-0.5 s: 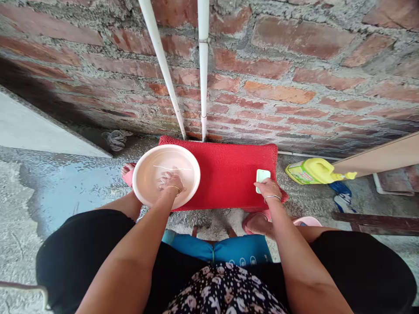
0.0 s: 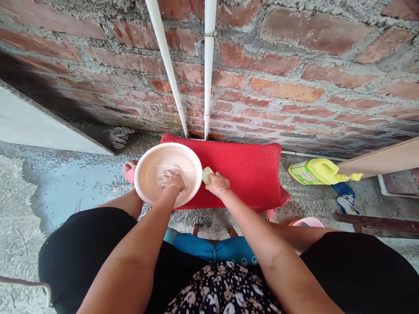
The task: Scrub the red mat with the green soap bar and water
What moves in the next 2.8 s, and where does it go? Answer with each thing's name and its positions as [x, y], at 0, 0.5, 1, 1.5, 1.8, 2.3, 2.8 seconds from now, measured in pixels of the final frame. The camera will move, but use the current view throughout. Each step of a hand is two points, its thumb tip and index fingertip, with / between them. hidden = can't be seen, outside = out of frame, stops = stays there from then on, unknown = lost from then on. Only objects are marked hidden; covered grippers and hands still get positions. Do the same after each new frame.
pale green soap bar: [208, 176] [257, 176] [242, 172] [223, 171] [269, 178] [220, 167] [222, 165]
right hand: [205, 187]/[208, 180] [250, 182]/[257, 182] [236, 180]/[242, 178] [222, 182]/[226, 174] [261, 180]/[267, 184] [216, 177]/[222, 174] [219, 175]/[225, 170]

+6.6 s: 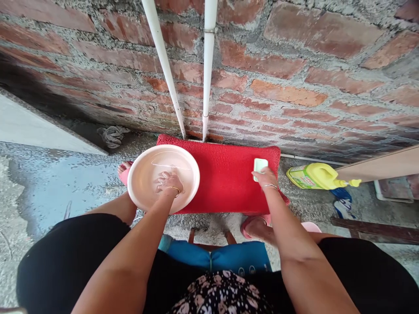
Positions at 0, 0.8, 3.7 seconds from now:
pale green soap bar: [261, 167] [207, 154] [284, 170]
right hand: [251, 172]/[258, 172] [206, 163]/[211, 155] [274, 171]/[281, 174]

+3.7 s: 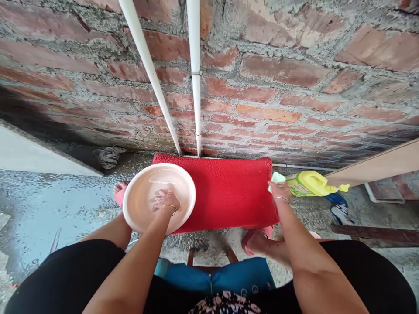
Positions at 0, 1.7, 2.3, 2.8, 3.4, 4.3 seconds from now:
pale green soap bar: [277, 181] [237, 200] [216, 215] [220, 213] [203, 214] [251, 207]
left hand: [178, 208]/[168, 184] [191, 214]/[190, 204] [186, 215]/[189, 203] [186, 216]/[189, 204] [193, 211]/[188, 212] [180, 205]/[178, 201]
right hand: [267, 182]/[274, 184] [239, 213]/[243, 201] [215, 227]/[222, 212] [220, 227]/[225, 215] [196, 223]/[205, 217] [243, 211]/[251, 209]

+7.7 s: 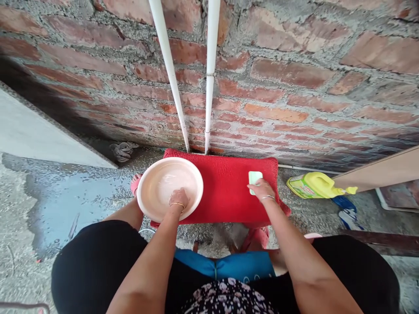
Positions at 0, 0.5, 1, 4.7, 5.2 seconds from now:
pale green soap bar: [255, 181] [207, 173] [285, 189] [248, 190] [248, 190]
left hand: [188, 198]/[183, 193] [188, 198]/[183, 194] [186, 197]/[183, 194] [193, 196]/[193, 194] [197, 197]/[194, 194]
right hand: [248, 185]/[254, 185] [208, 182]/[211, 177] [274, 189]/[281, 192] unknown

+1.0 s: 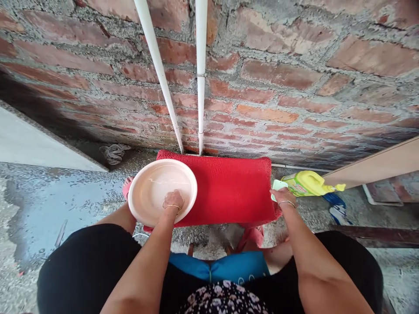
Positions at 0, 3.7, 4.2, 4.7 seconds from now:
pale green soap bar: [279, 188] [242, 190] stops
left hand: [181, 199]/[177, 196] [188, 198]/[188, 196] [192, 199]/[188, 195] [176, 200]/[173, 190]

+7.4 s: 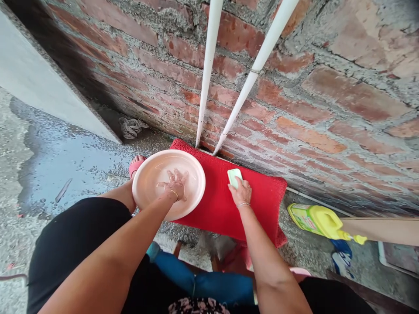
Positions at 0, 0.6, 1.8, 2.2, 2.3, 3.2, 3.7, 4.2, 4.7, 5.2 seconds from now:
pale green soap bar: [235, 179] [243, 190] [286, 220] [224, 198] [208, 195] [237, 211] [224, 209] [262, 228] [244, 234] [205, 239]
right hand: [230, 185]/[236, 177] [237, 194]/[245, 189] [277, 218]/[288, 221] [219, 204]/[226, 196] [202, 203]/[207, 194] [232, 216]/[239, 210] [221, 218]/[229, 206] [253, 229]/[266, 227] [245, 246]/[250, 230] [211, 248]/[206, 228]

